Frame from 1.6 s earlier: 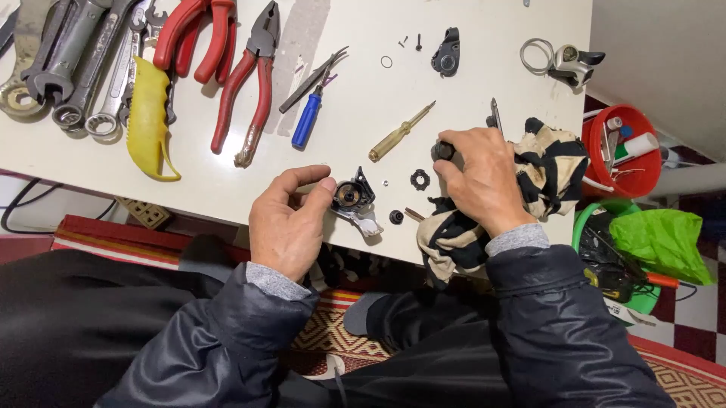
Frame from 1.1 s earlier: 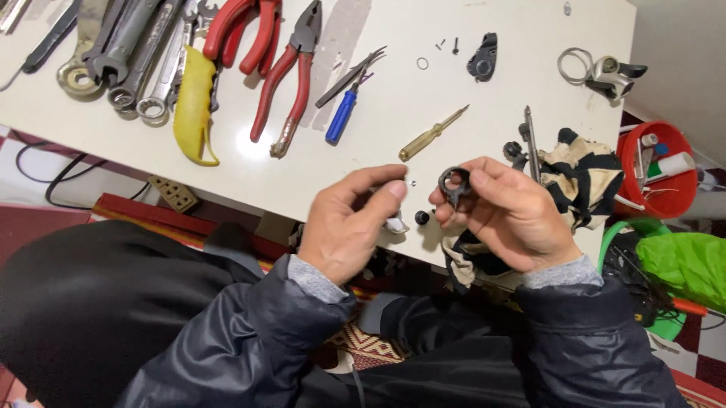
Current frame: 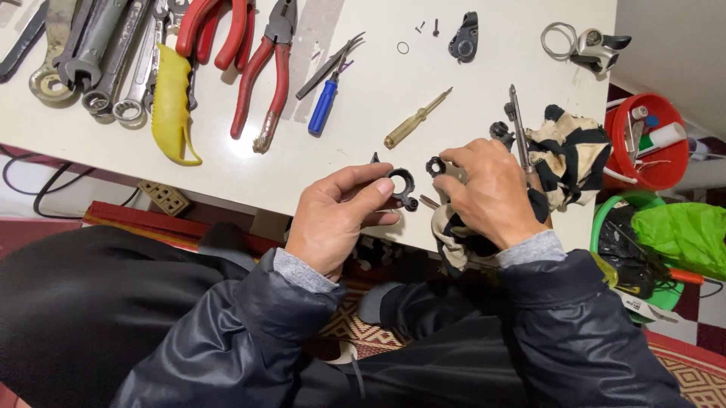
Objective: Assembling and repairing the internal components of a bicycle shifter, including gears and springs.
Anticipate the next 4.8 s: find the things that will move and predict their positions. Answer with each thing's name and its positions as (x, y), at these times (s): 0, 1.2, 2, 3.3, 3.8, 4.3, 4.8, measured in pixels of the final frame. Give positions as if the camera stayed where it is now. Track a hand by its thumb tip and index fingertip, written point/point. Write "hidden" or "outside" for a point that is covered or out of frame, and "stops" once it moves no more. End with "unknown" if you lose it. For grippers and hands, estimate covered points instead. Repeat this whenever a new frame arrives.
black plastic ring spool: (399, 185) (389, 175) (394, 178) (403, 176) (409, 178) (429, 186) (426, 190)
flat toothed ratchet gear: (436, 167) (437, 169) (417, 174) hidden hidden (415, 189) (408, 180)
left hand: (389, 182)/(386, 168) (374, 172)/(373, 160) (377, 174)/(379, 161) (387, 179)/(384, 163) (399, 193)/(391, 167) (417, 206)/(407, 180) (407, 190)/(401, 171)
right hand: (440, 178)/(442, 158) (436, 181)/(445, 169) (426, 185)/(421, 154) (425, 174)/(407, 172) (421, 191)/(414, 175) (425, 182)/(410, 165) (424, 186)/(411, 168)

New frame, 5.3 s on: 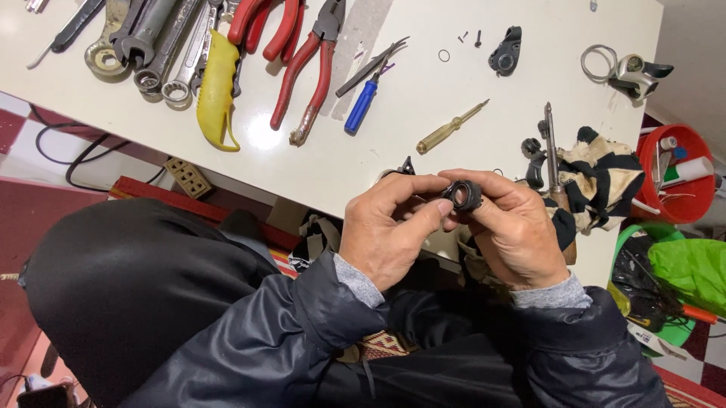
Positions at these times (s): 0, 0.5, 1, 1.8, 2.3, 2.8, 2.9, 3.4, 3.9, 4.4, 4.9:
black plastic ring spool: (465, 195) (483, 178) (474, 176) (460, 178) (459, 178) (464, 174) (463, 174) (460, 171) (457, 175) (439, 180) (454, 187)
flat toothed ratchet gear: (449, 194) (426, 175) (406, 164) (385, 150) (372, 148) (370, 149) (371, 148) (369, 149) (361, 155) (360, 161) (355, 163)
left hand: (451, 204)/(449, 185) (413, 184)/(413, 170) (395, 174)/(396, 163) (373, 155)/(370, 140) (363, 153)/(357, 140) (362, 154)/(358, 139) (363, 154)/(358, 139) (361, 154)/(357, 141) (354, 159)/(353, 148) (362, 183)/(362, 151) (378, 215)/(389, 153)
right hand: (462, 194)/(451, 175) (488, 176)/(479, 159) (486, 171)/(480, 163) (474, 170)/(469, 163) (453, 193)/(460, 159) (463, 185)/(465, 158) (462, 185)/(465, 158) (456, 187)/(464, 159) (453, 191)/(458, 160) (433, 192)/(442, 163) (469, 189)/(449, 171)

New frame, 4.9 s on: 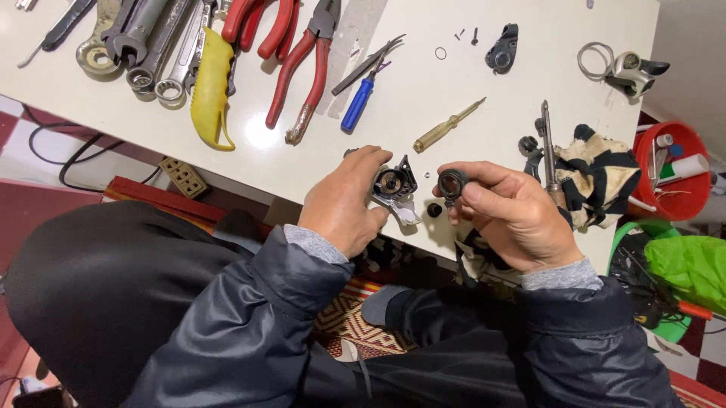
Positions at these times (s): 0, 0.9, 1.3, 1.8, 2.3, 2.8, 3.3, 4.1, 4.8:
black plastic ring spool: (451, 184) (454, 186) (453, 186) (450, 191) (441, 187) (440, 187) (424, 194) (419, 188) (433, 179)
left hand: (374, 213)/(385, 149) (370, 212)/(387, 155) (369, 213)/(387, 157) (370, 217)/(388, 159) (373, 216)/(387, 160) (403, 176)/(404, 161) (410, 186)/(420, 180) (405, 179)/(414, 175) (376, 218)/(398, 153)
right hand: (467, 186)/(447, 168) (478, 183)/(446, 165) (476, 183)/(448, 162) (471, 190)/(446, 167) (453, 198)/(452, 166) (434, 204)/(451, 158) (429, 212)/(435, 169) (439, 207)/(438, 196) (449, 201)/(444, 191)

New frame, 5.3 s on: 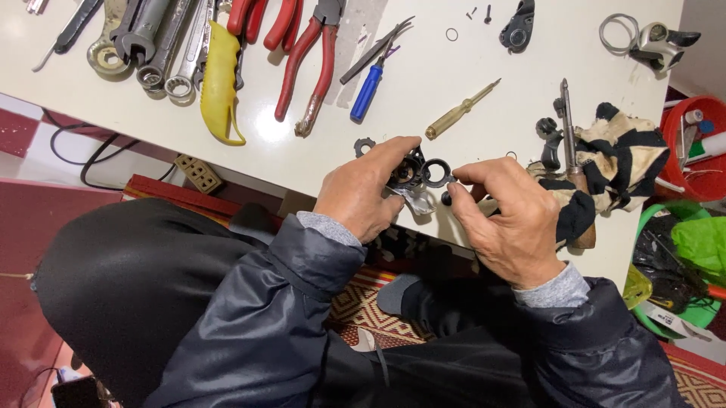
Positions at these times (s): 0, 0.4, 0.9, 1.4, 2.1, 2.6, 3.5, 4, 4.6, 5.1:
black shifter lever with round hub: (551, 138) (551, 138) (551, 138) (551, 138) (556, 145) (567, 127) (459, 188) (463, 189) (480, 161) (474, 169)
left hand: (388, 202)/(414, 141) (390, 201)/(411, 140) (394, 200)/(410, 138) (437, 185)/(423, 160) (436, 173)/(434, 162) (437, 174)/(439, 159) (420, 169)/(440, 153) (431, 179)/(437, 170) (420, 162)/(427, 164) (419, 160)/(430, 167)
right hand: (457, 187)/(457, 178) (455, 186)/(456, 179) (455, 190)/(458, 179) (454, 193)/(459, 187) (553, 167)/(578, 152) (570, 155)/(581, 133) (488, 177)/(464, 171) (492, 173)/(467, 170) (512, 166)/(492, 157) (501, 172)/(486, 165)

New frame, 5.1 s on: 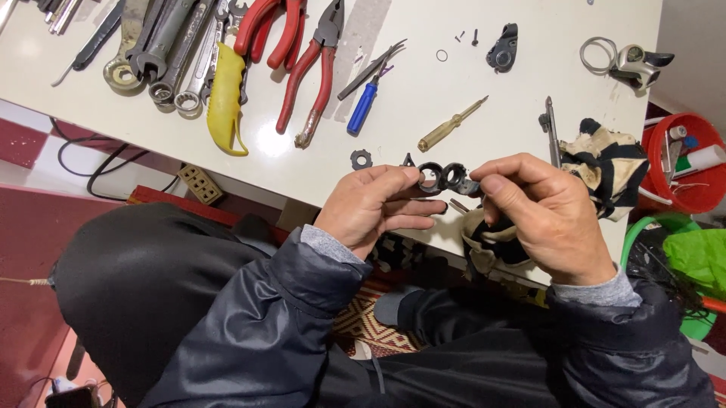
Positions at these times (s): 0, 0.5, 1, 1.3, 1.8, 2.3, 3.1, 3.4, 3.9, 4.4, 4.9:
black plastic ring spool: (429, 178) (430, 179) (436, 186) (438, 186) (437, 187) (427, 184) (435, 184) (438, 182) (415, 185) (393, 191) (415, 225)
black shifter lever with round hub: (463, 182) (455, 188) (450, 193) (451, 192) (448, 195) (439, 192) (443, 192) (450, 193) (440, 206) (421, 215) (425, 233)
left hand: (411, 175)/(422, 181) (413, 174)/(419, 180) (419, 177)/(424, 179) (425, 182)/(435, 174) (426, 194)/(438, 178) (424, 190)/(429, 171) (422, 191)/(435, 164) (424, 193)/(437, 163) (413, 187)/(419, 170) (393, 194)/(399, 181) (404, 226)/(414, 213)
right hand: (487, 185)/(473, 179) (481, 191)/(467, 186) (476, 191)/(460, 182) (475, 187)/(453, 189) (463, 189)/(444, 187) (448, 196)/(442, 180) (455, 208)/(448, 175) (456, 209)/(452, 174) (423, 225)/(434, 178) (404, 247)/(428, 195) (423, 245)/(425, 222)

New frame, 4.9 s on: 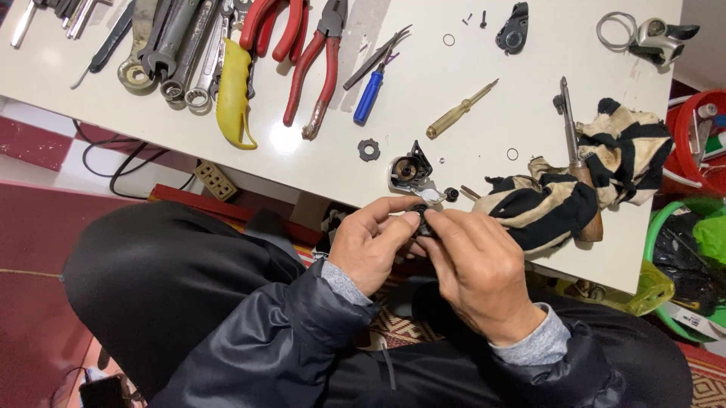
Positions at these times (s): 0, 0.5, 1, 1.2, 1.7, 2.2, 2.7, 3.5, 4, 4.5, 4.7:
black plastic ring spool: (420, 219) (429, 212) (427, 214) (425, 215) (427, 221) (435, 232) (439, 235) (443, 230) (447, 230) (453, 227) (456, 230)
black shifter lever with round hub: (427, 227) (443, 227) (439, 227) (435, 226) (436, 231) (452, 244) (444, 255) hidden hidden (428, 205) (430, 206)
left hand: (409, 221)/(420, 206) (410, 222)/(429, 196) (409, 221)/(426, 199) (413, 224)/(424, 200) (405, 215)/(421, 207) (415, 229)/(431, 221) (421, 234)/(434, 234) (429, 251)/(430, 233) (438, 252)/(439, 239) (445, 245)/(448, 230) (444, 246)/(453, 234)
right hand: (428, 239)/(428, 216) (437, 240)/(447, 207) (433, 240)/(444, 215) (432, 242)/(439, 217) (428, 244)/(434, 222) (441, 256)/(432, 231) (455, 250)/(438, 229) (453, 246)/(453, 217) (462, 249)/(454, 215) (470, 245)/(458, 211) (471, 245)/(461, 211)

